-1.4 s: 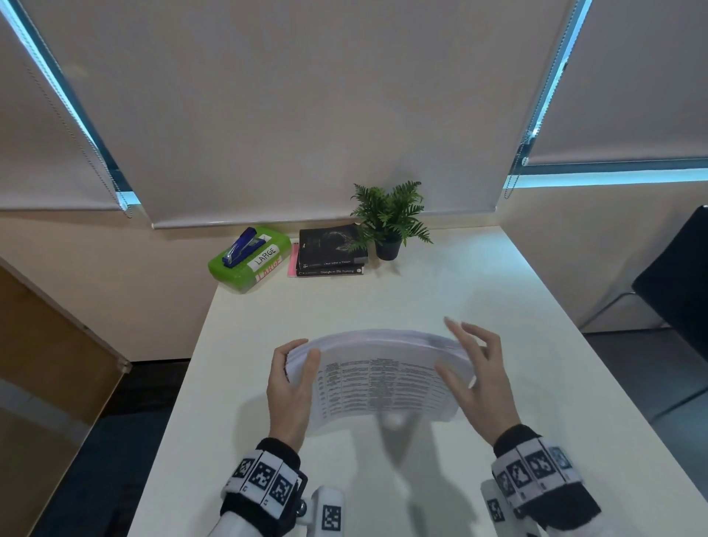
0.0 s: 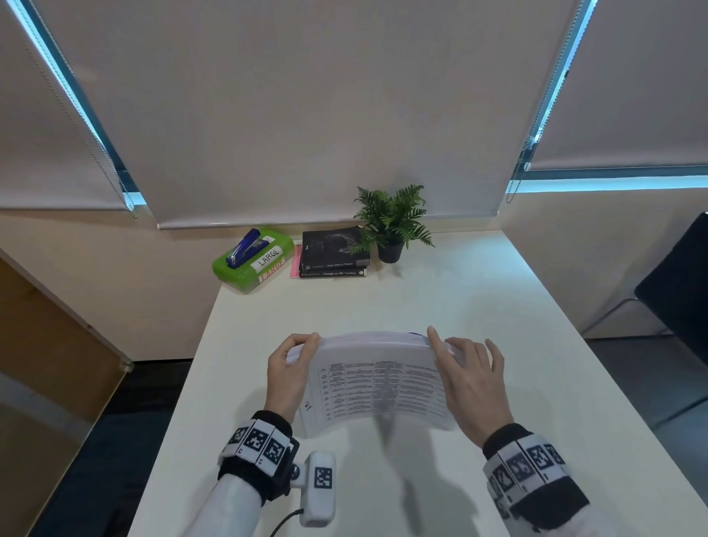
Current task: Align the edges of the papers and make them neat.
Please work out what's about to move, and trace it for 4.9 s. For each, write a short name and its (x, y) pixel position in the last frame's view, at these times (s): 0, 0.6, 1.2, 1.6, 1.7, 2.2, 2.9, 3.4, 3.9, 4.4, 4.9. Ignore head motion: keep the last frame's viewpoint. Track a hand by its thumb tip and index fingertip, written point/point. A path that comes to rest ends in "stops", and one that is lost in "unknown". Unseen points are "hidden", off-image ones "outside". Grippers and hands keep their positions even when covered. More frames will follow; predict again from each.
stack of printed white papers: (378, 384) (376, 383) (394, 376) (389, 374) (391, 379) (380, 370) (388, 367) (380, 366) (380, 364) (380, 366) (383, 374)
left hand: (316, 335)/(319, 346) (314, 330)/(308, 352) (344, 354)/(340, 341) (350, 321)/(330, 299) (324, 328)/(277, 287) (346, 341)/(338, 327) (366, 369)/(353, 355) (366, 364)/(344, 350) (358, 349)/(340, 325) (347, 338)/(360, 316) (350, 352)/(339, 315)
right hand: (448, 365)/(436, 332) (452, 373)/(431, 334) (411, 347)/(403, 300) (413, 356)/(416, 358) (424, 360)/(423, 357) (417, 363)/(412, 356) (415, 359)/(417, 341) (431, 336)/(437, 293) (438, 332)/(420, 294) (435, 335)/(411, 305) (438, 328)/(419, 298)

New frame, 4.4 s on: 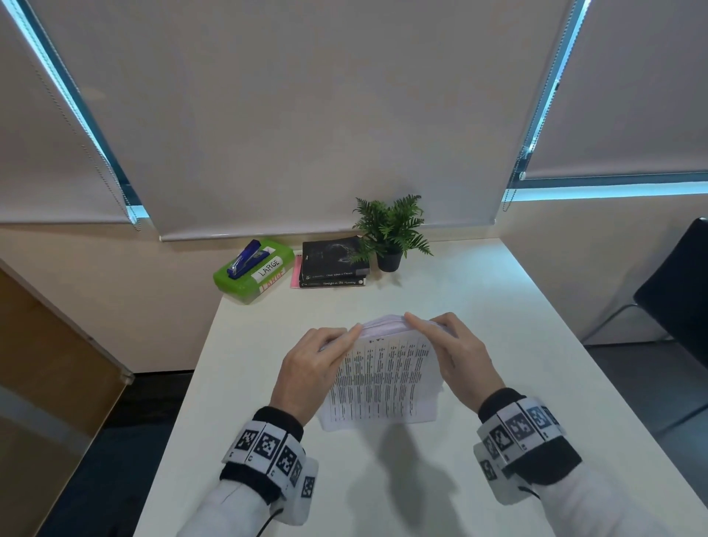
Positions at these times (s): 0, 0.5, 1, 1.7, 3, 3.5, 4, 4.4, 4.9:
stack of printed white papers: (379, 374) (383, 382) (387, 391) (383, 386) (417, 414) (415, 412) (415, 403) (412, 410) (415, 413)
left hand: (347, 347)/(360, 325) (350, 361)/(339, 324) (356, 361)/(352, 361) (366, 395)/(344, 387) (394, 369)/(390, 343) (406, 380)/(385, 362) (411, 378)/(360, 343) (374, 361)/(342, 342) (407, 469)/(390, 431)
right hand: (434, 343)/(409, 314) (436, 336)/(417, 307) (421, 350)/(415, 339) (411, 396)/(412, 380) (414, 362)/(406, 339) (410, 370)/(412, 352) (412, 366)/(438, 337) (422, 351)/(441, 333) (409, 456)/(412, 430)

